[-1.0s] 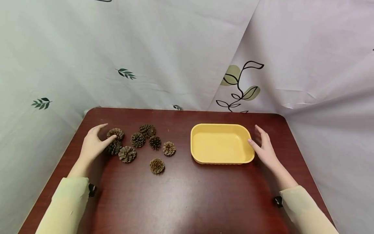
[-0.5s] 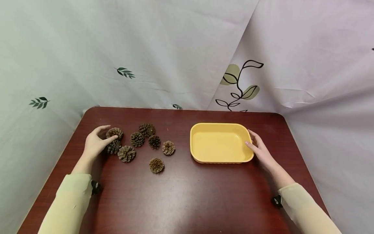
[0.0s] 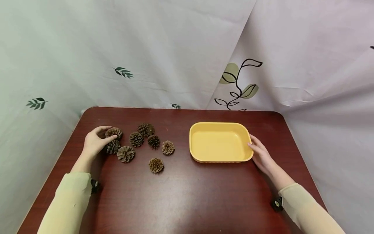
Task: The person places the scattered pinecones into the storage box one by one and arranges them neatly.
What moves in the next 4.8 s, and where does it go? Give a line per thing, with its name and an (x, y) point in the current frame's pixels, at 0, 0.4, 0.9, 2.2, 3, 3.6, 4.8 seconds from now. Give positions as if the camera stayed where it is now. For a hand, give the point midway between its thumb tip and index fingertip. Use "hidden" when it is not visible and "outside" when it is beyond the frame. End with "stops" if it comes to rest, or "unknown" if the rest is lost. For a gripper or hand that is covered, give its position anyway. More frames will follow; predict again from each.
brown pinecone: (114, 133) (113, 131) (121, 124) (182, 126) (201, 148) (198, 150) (196, 150)
left hand: (108, 132) (107, 129) (115, 122) (180, 126) (201, 150) (199, 154) (195, 147)

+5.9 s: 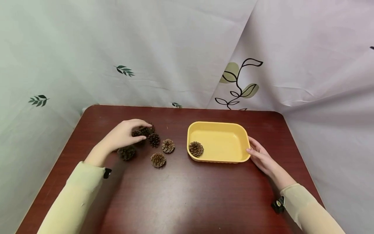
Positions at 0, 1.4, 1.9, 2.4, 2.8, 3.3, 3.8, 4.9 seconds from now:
dark oval pinecone: (111, 144) (111, 144) (111, 144) (112, 144) (109, 141) (119, 132) (142, 127) (200, 137)
left hand: (144, 132) (101, 141) (104, 144) (103, 145) (100, 141) (112, 132) (135, 127) (197, 136)

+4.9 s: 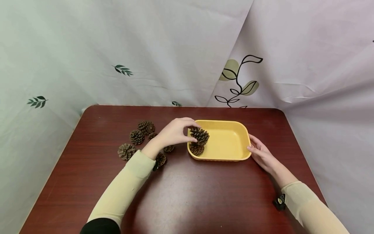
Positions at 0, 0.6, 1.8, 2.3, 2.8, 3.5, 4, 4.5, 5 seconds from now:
dark oval pinecone: (200, 136) (209, 143) (211, 148) stops
left hand: (197, 135) (207, 143) (211, 148) (211, 151) (210, 150) (205, 144) (188, 139) (167, 136) (143, 137)

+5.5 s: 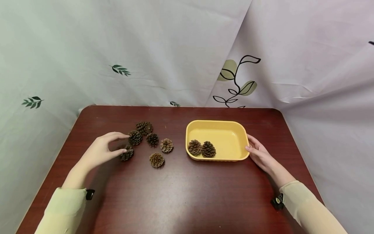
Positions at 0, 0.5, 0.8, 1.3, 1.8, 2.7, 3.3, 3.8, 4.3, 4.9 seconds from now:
wide open pinecone: (126, 153) (126, 153) (125, 152) (124, 152) (127, 146) (159, 136) (185, 133) (204, 134) (217, 136) (224, 143)
left hand: (123, 145) (121, 150) (120, 151) (119, 151) (123, 146) (156, 135) (182, 132) (203, 134) (216, 137) (225, 144)

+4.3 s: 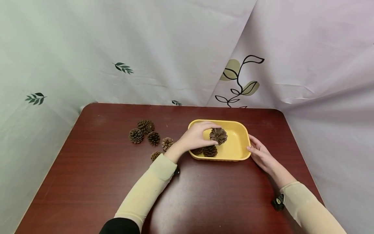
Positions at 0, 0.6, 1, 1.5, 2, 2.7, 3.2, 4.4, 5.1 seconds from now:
wide open pinecone: (219, 136) (226, 142) (225, 147) (223, 150) stops
left hand: (218, 136) (227, 144) (226, 148) (225, 151) (224, 151) (224, 148) (214, 142) (163, 147) (159, 158)

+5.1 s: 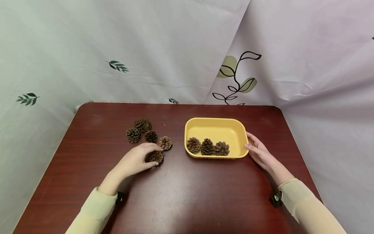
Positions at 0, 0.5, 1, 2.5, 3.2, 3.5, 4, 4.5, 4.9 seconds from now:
round golden-brown pinecone: (156, 158) (156, 158) (156, 158) (198, 141) (225, 138) (233, 139) (234, 139) (236, 140) (237, 142)
left hand: (156, 158) (157, 160) (157, 159) (199, 143) (229, 139) (236, 141) (239, 140) (241, 142) (241, 146)

